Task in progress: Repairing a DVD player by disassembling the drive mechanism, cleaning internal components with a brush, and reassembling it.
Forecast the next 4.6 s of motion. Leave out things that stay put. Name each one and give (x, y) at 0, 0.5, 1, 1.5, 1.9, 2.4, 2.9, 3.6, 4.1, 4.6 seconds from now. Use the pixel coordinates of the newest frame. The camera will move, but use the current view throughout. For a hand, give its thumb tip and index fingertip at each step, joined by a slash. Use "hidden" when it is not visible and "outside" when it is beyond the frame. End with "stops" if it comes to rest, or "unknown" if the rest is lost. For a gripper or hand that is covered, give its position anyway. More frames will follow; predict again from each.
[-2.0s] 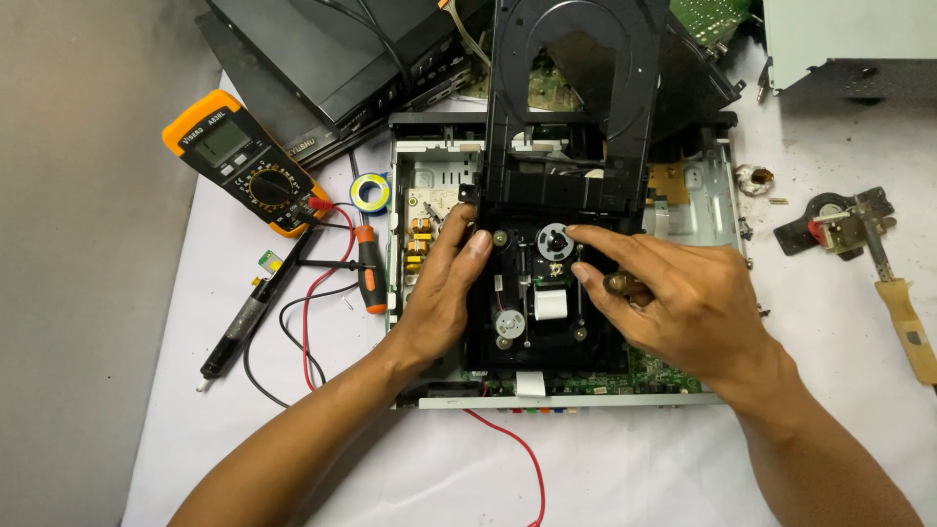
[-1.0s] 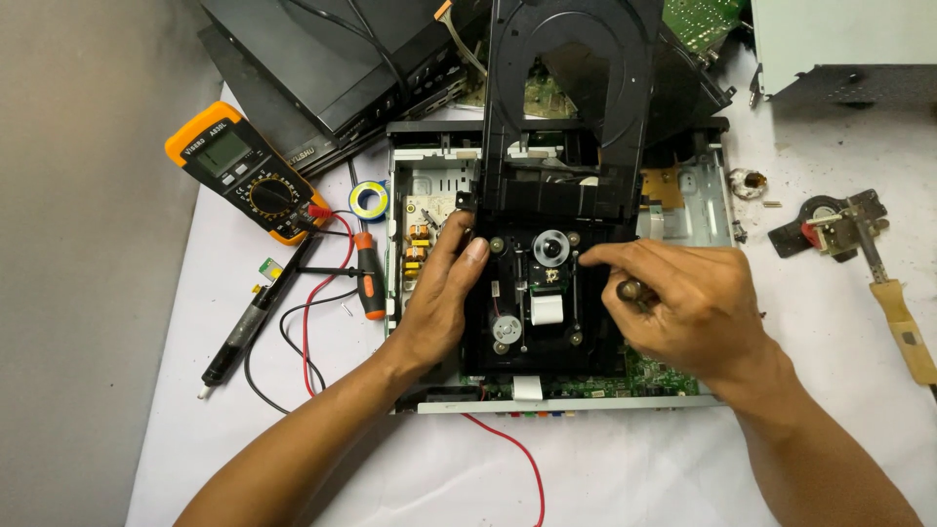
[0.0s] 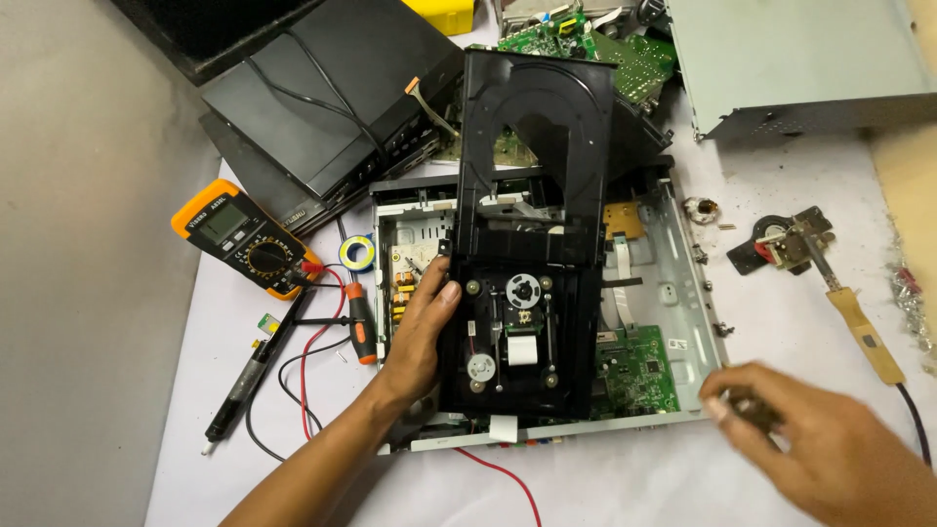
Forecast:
black DVD drive mechanism with tray: (529, 242) (602, 319) (591, 215) (583, 283) (569, 295) (559, 304) (558, 306) (560, 306) (541, 310) (557, 302)
screwdriver with translucent brown handle: (750, 410) (795, 206) (843, 228) (801, 318) (772, 337) (732, 347) (754, 341) (754, 342) (711, 341) (743, 331)
left hand: (452, 285)/(453, 254) (503, 309)/(529, 284) (329, 241)/(452, 214) (400, 275)/(465, 273) (391, 291)/(453, 294) (401, 314)/(452, 322) (409, 314)/(454, 331) (411, 316)/(462, 318) (424, 320)/(464, 325) (422, 318)/(466, 317)
right hand: (722, 420)/(700, 401) (741, 186)/(714, 196) (793, 202)/(772, 213) (766, 281)/(776, 236) (740, 302)/(761, 259) (694, 333)/(726, 264) (707, 318)/(727, 264) (712, 317)/(740, 267) (672, 327)/(686, 276) (704, 311)/(717, 268)

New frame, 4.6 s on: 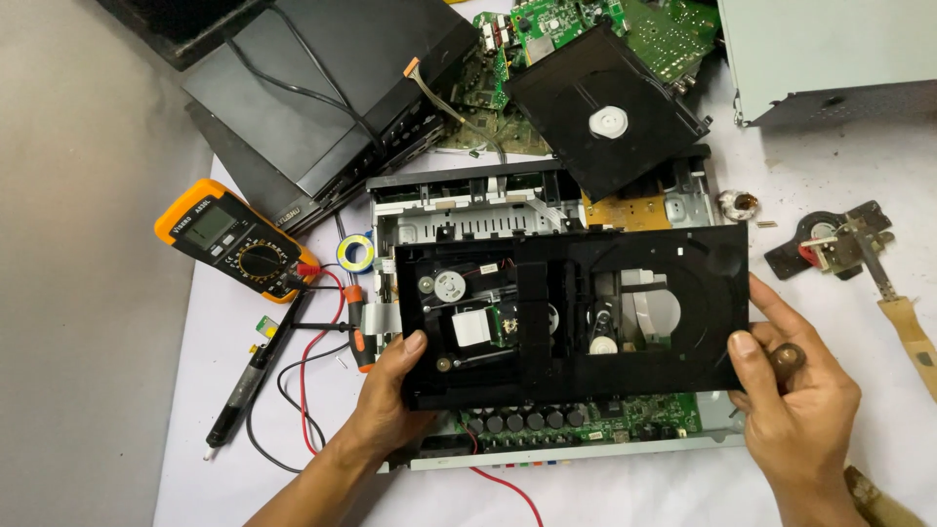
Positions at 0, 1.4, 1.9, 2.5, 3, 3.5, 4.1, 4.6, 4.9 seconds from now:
black DVD drive mechanism with tray: (571, 318) (558, 320) (553, 322) (549, 319) (557, 320) (554, 322) (557, 328) (562, 332) (566, 334)
screwdriver with translucent brown handle: (785, 362) (769, 365) outside (684, 491) stops
yellow-handled paintbrush: (858, 486) (858, 486) (858, 486) (834, 457) (782, 406) (692, 333) (664, 324) (687, 335) (695, 336)
left hand: (423, 333)/(472, 329) (415, 333)/(462, 337) (405, 329)/(457, 323) (408, 330)/(453, 331) (425, 338)/(442, 357) (440, 347)/(432, 368) (440, 350)/(436, 377) (443, 350)/(422, 382) (443, 351)/(430, 381)
right hand: (739, 335)/(756, 283) (734, 349)/(748, 295) outside/(633, 502) (820, 464)/(831, 429) (767, 411)/(777, 385) (666, 338)/(674, 318) (656, 333)/(676, 315) (655, 337)/(667, 316) (646, 337)/(671, 308)

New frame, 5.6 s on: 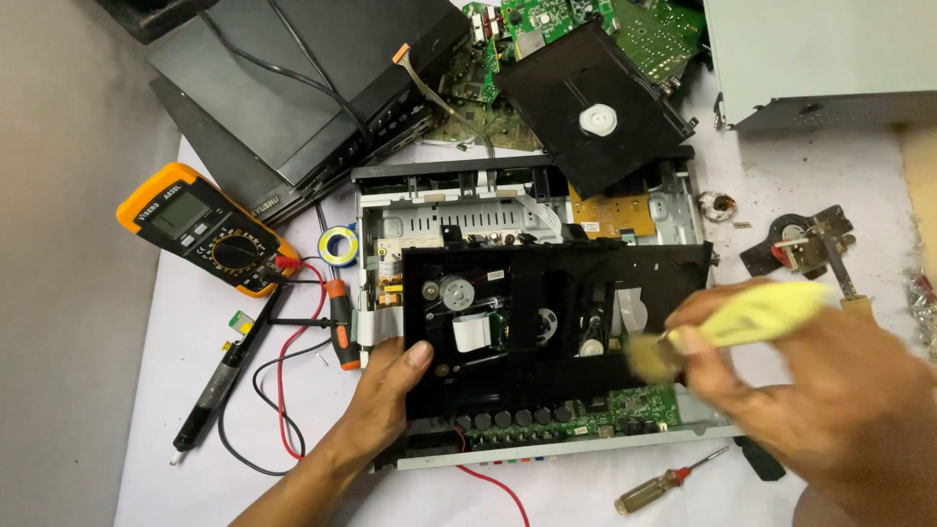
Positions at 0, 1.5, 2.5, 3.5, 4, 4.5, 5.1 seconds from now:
yellow-handled paintbrush: (720, 328) (651, 331) (650, 357) (738, 334) (682, 322) (653, 336) (617, 341)
left hand: (428, 345)/(409, 379) (434, 342)/(413, 378) (426, 335)/(402, 374) (427, 338)/(425, 362) (429, 346)/(452, 324) (435, 355)/(418, 383) (439, 365)/(438, 372)
right hand: (682, 343)/(690, 325) (627, 347)/(637, 311) (642, 350)/(628, 337) (679, 326)/(678, 315) (660, 329)/(674, 315) (630, 348)/(646, 318) (597, 349)/(615, 313)

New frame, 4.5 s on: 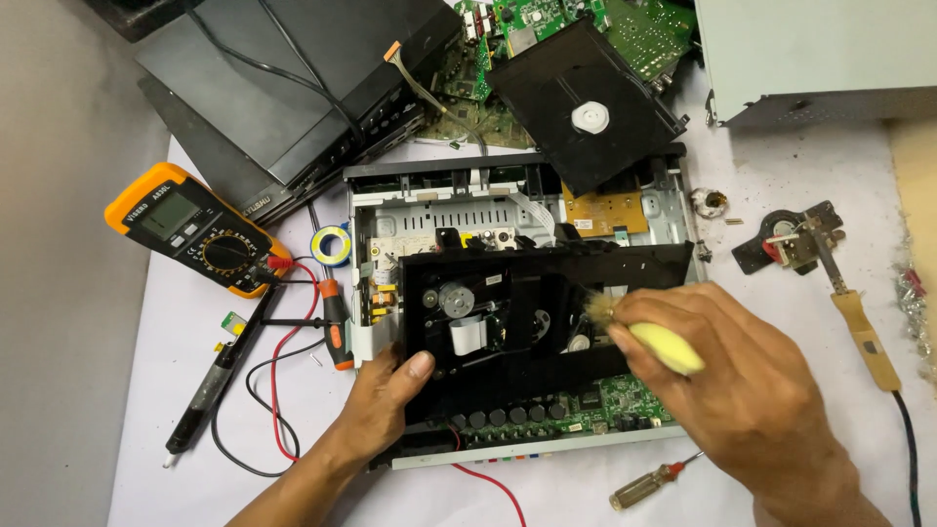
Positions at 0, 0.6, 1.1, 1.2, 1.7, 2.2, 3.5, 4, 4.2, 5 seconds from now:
black DVD drive mechanism with tray: (539, 325) (541, 329) (531, 317) (534, 319) (533, 317) (534, 313) (542, 317) (602, 299) (613, 315) (601, 329)
yellow-handled paintbrush: (644, 332) (610, 338) (806, 340) (814, 357) (806, 347) (875, 264) (883, 344) (820, 359) (800, 364) (780, 379)
left hand: (429, 354)/(413, 382) (433, 365)/(433, 371) (421, 352)/(414, 376) (416, 347)/(418, 370) (398, 340)/(430, 346) (381, 329)/(439, 327) (404, 319)/(451, 311) (452, 298)/(484, 298) (444, 298)/(503, 281) (448, 308)/(509, 295)
right hand: (623, 344)/(638, 315) (589, 346)/(608, 310) (749, 342)/(741, 324) (830, 333)/(808, 319) (811, 345)/(816, 329) (818, 274)/(796, 273) (895, 364)/(892, 360) (768, 327)/(771, 286) (762, 337)/(769, 293) (744, 350)/(748, 304)

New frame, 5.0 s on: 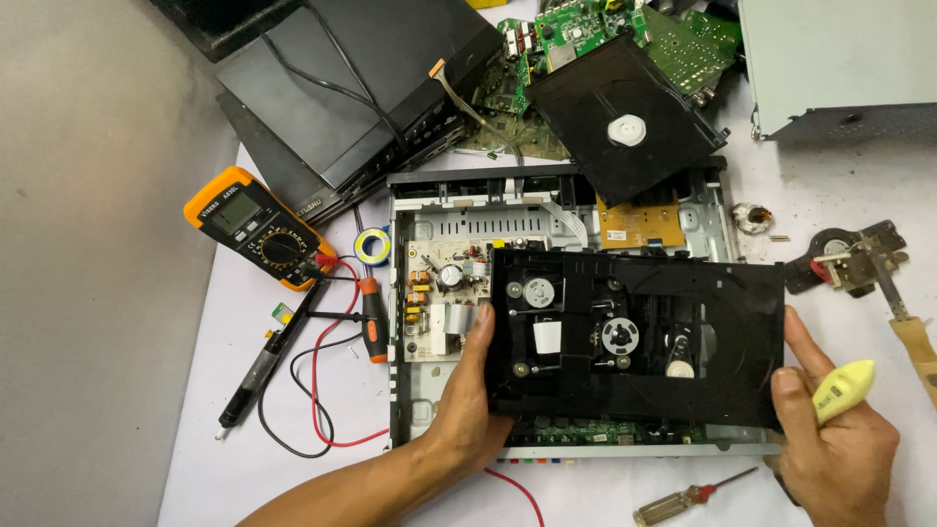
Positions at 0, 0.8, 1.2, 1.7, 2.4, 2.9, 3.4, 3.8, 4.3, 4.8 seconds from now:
black DVD drive mechanism with tray: (635, 338) (621, 346) (634, 342) (663, 337) (677, 335) (649, 337) (623, 344) (619, 351) (624, 356) (645, 362)
yellow-handled paintbrush: (829, 403) (774, 416) (844, 417) (910, 417) (935, 428) (887, 422) (819, 435) (794, 446) (811, 429) (860, 431)
left hand: (484, 307)/(543, 299) (512, 323)/(564, 326) (505, 321)/(556, 323) (493, 311)/(554, 303) (475, 308)/(540, 291) (481, 310)/(543, 296) (489, 320)/(552, 306) (530, 344)/(565, 347) (500, 324)/(562, 310) (500, 322)/(558, 313)
right hand: (789, 369)/(796, 322) (735, 392)/(758, 325) (778, 381)/(769, 389) (848, 367)/(853, 311) (889, 369)/(899, 328) (818, 381)/(835, 334) (755, 399)/(769, 348) (739, 419)/(758, 360) (750, 401)/(762, 360) (792, 398)/(791, 357)

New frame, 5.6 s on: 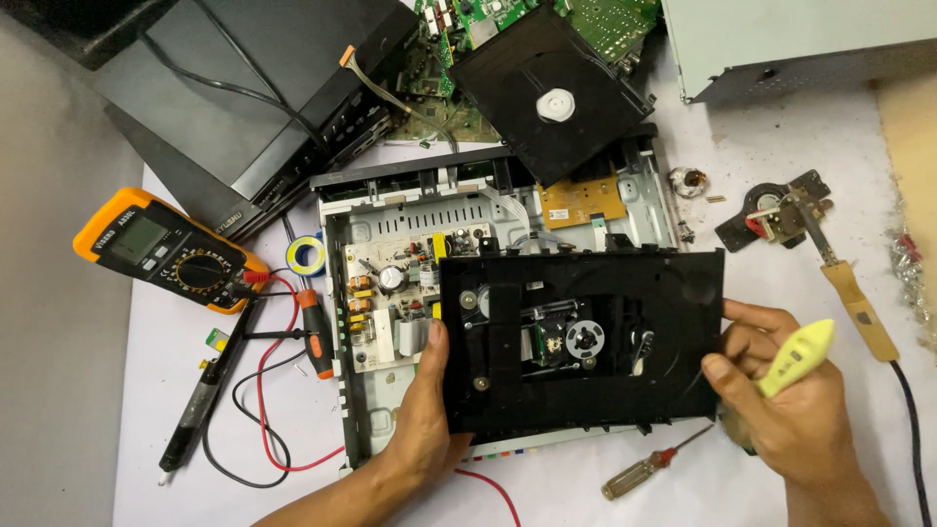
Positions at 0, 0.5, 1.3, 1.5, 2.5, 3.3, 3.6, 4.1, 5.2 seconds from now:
yellow-handled paintbrush: (777, 376) (747, 377) (773, 374) (756, 372) (700, 409) (660, 408) (663, 421) (653, 428) (767, 377)
left hand: (433, 322)/(498, 305) (446, 330)/(506, 308) (437, 323)/(498, 307) (446, 325)/(511, 309) (444, 336)/(493, 328) (446, 344)/(489, 348) (447, 341)/(469, 329) (451, 334)/(511, 339) (449, 329)/(513, 311)
right hand: (710, 362)/(724, 311) (686, 370)/(703, 319) (702, 360)/(718, 309) (691, 362)/(705, 316) (618, 445)/(655, 329) (602, 432)/(647, 321) (599, 423)/(634, 327) (609, 421)/(620, 334) (699, 355)/(706, 354)

